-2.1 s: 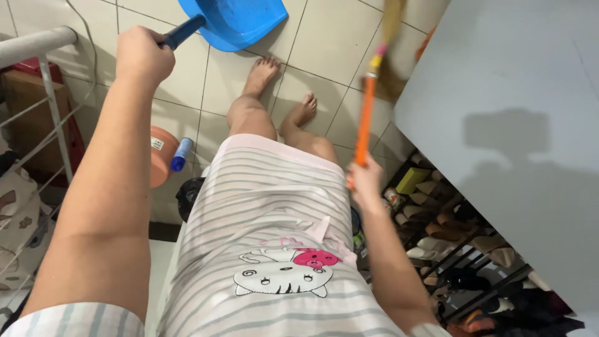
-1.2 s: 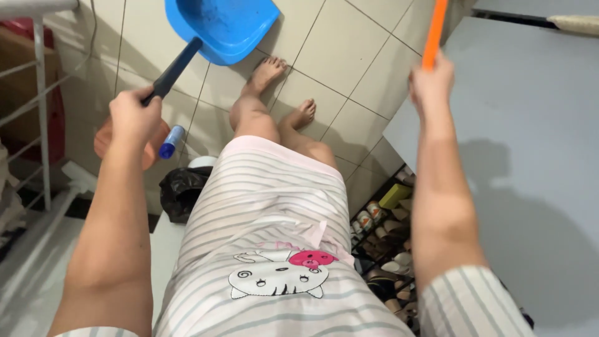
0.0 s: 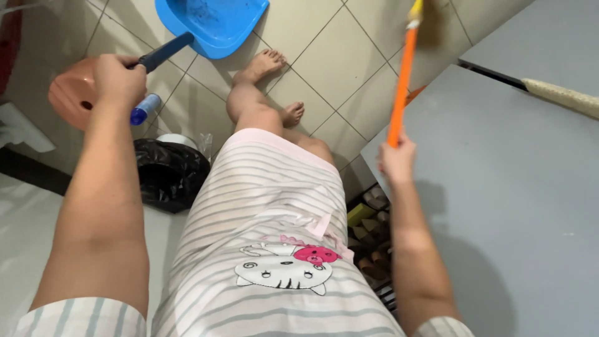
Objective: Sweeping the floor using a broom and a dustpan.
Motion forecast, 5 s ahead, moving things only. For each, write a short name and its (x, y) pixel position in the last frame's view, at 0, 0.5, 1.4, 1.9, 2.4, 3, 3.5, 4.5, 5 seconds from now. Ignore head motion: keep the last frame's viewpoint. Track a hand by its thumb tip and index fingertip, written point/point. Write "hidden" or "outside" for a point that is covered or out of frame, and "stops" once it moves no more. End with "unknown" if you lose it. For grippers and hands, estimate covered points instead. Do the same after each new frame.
broom with orange handle: (410, 42) (269, 30) outside outside outside outside outside outside (301, 29)
blue long-handled dustpan: (204, 24) (203, 21) (185, 29) (210, 78) (245, 77) (252, 68) (264, 71) (261, 82) (264, 80)
left hand: (141, 67)/(144, 63) (136, 57)/(136, 50) (166, 126)/(160, 117) (210, 160)/(204, 156) (248, 154)/(243, 152) (258, 133)/(247, 129) (276, 121)/(271, 125) (281, 140)/(279, 142) (282, 135)/(278, 137)
right hand: (381, 145)/(387, 129) (328, 167)/(327, 138) (336, 78)/(332, 64) (466, 54)/(459, 8) outside (448, 38)/(413, 1) unknown

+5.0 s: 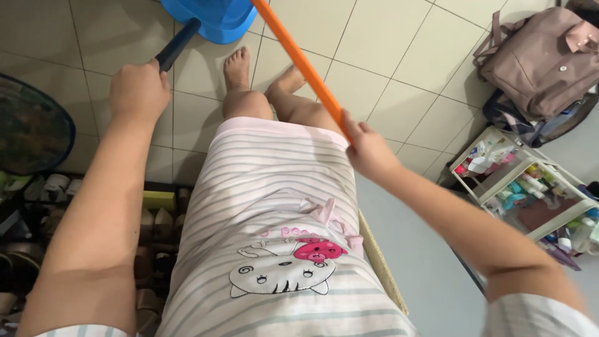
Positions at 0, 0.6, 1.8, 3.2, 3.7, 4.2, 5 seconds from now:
broom with orange handle: (281, 36) (320, 30) outside outside outside (337, 6) (325, 1)
blue long-handled dustpan: (206, 17) (208, 19) (185, 28) outside (46, 92) (55, 52) (68, 52)
left hand: (162, 73)/(155, 69) (157, 80)/(150, 74) (139, 111)/(134, 101) (174, 169)/(177, 160) (127, 167)/(116, 152) (129, 100)/(107, 90) (138, 106)/(110, 97)
right hand: (351, 147)/(344, 106) (370, 130)/(365, 85) (402, 74)/(412, 27) (392, 125)/(394, 90) (383, 123)/(378, 89) (390, 129)/(387, 97) (383, 128)/(379, 92)

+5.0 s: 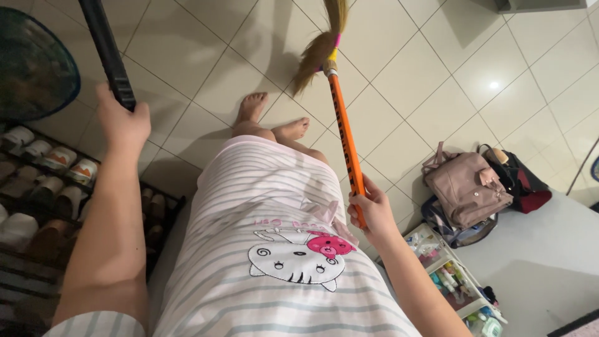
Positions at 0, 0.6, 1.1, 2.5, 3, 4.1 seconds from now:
broom with orange handle: (336, 92) (326, 88) (286, 77) (243, 50) (230, 61) (264, 67)
blue long-handled dustpan: (101, 36) (112, 40) (130, 52) (161, 59) (171, 63) (167, 69)
left hand: (138, 104)/(116, 86) (146, 113)/(123, 94) (168, 142)/(143, 123) (188, 154)/(168, 133) (196, 154)/(175, 132) (196, 158)/(173, 138)
right hand: (352, 200)/(355, 171) (343, 200)/(343, 169) (314, 154)/(305, 157) (243, 118)/(251, 114) (236, 127)/(245, 116) (269, 124)/(272, 116)

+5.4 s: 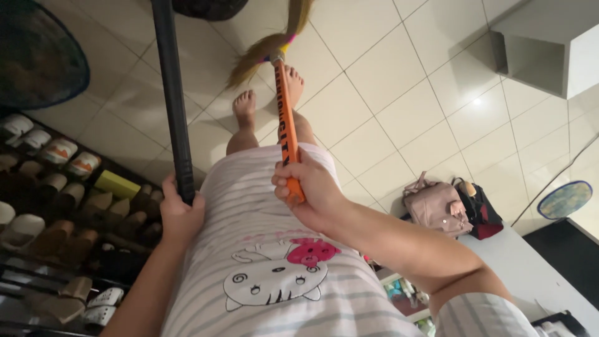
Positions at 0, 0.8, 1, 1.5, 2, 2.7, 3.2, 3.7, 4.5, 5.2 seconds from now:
broom with orange handle: (282, 86) (275, 82) (278, 85) (284, 89) (301, 104) (348, 140) (350, 155) (363, 154) (416, 148) (452, 158)
blue long-handled dustpan: (168, 56) (164, 58) (169, 60) (96, 78) (217, 44) (288, 67) (341, 86) (366, 64) (462, 82) (511, 73)
left hand: (197, 192)/(175, 171) (192, 183)/(169, 160) (191, 185)/(170, 164) (90, 228)/(97, 201) (60, 210)/(102, 191) (189, 133)/(198, 136) (248, 122)/(253, 126) (278, 63)/(285, 72) (418, 18)/(415, 33) outside/(494, 18)
right hand: (280, 170)/(282, 152) (273, 160)/(279, 149) (266, 153)/(276, 147) (277, 166)/(282, 150) (282, 177)/(288, 159) (305, 206)/(313, 190) (303, 213)/(309, 198) (300, 197)/(307, 185) (350, 164)/(361, 158) (398, 173)/(407, 168)

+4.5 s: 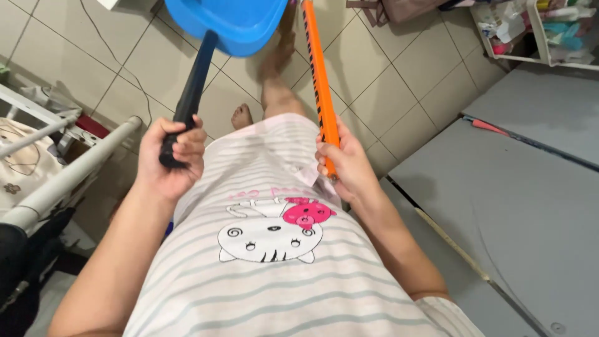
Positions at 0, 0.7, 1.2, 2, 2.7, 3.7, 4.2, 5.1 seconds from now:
broom with orange handle: (314, 42) outside outside outside outside outside outside outside
blue long-handled dustpan: (223, 21) outside outside outside outside outside outside outside
left hand: (179, 126)/(190, 123) (131, 48)/(150, 45) outside outside outside outside outside outside
right hand: (319, 148)/(323, 114) (332, 93)/(342, 46) (319, 41)/outside outside outside outside outside outside

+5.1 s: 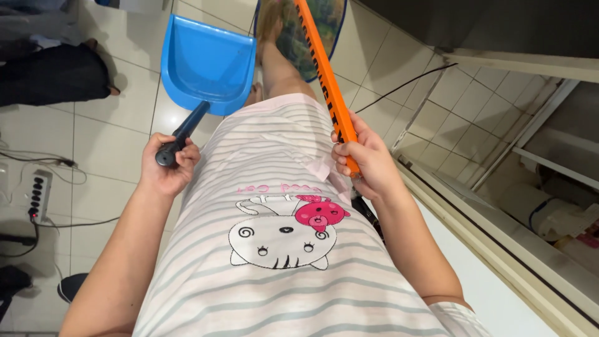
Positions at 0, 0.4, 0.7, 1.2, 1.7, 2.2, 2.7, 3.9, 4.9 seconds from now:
broom with orange handle: (312, 39) (340, 44) (332, 44) (320, 48) (342, 45) (332, 18) outside outside hidden
blue long-handled dustpan: (208, 75) (205, 58) (208, 64) (210, 71) (212, 59) (217, 26) outside outside hidden
left hand: (169, 135)/(184, 141) (170, 131)/(185, 136) (179, 137)/(191, 141) (179, 133)/(191, 139) (182, 114)/(193, 121) (178, 86)/(191, 94) (155, 34)/(175, 48) outside unknown
right hand: (340, 151)/(337, 106) (351, 133)/(350, 89) (352, 135)/(348, 88) (348, 154)/(345, 105) (356, 147)/(358, 98) (354, 121)/(352, 71) (356, 80)/(358, 27) outside unknown

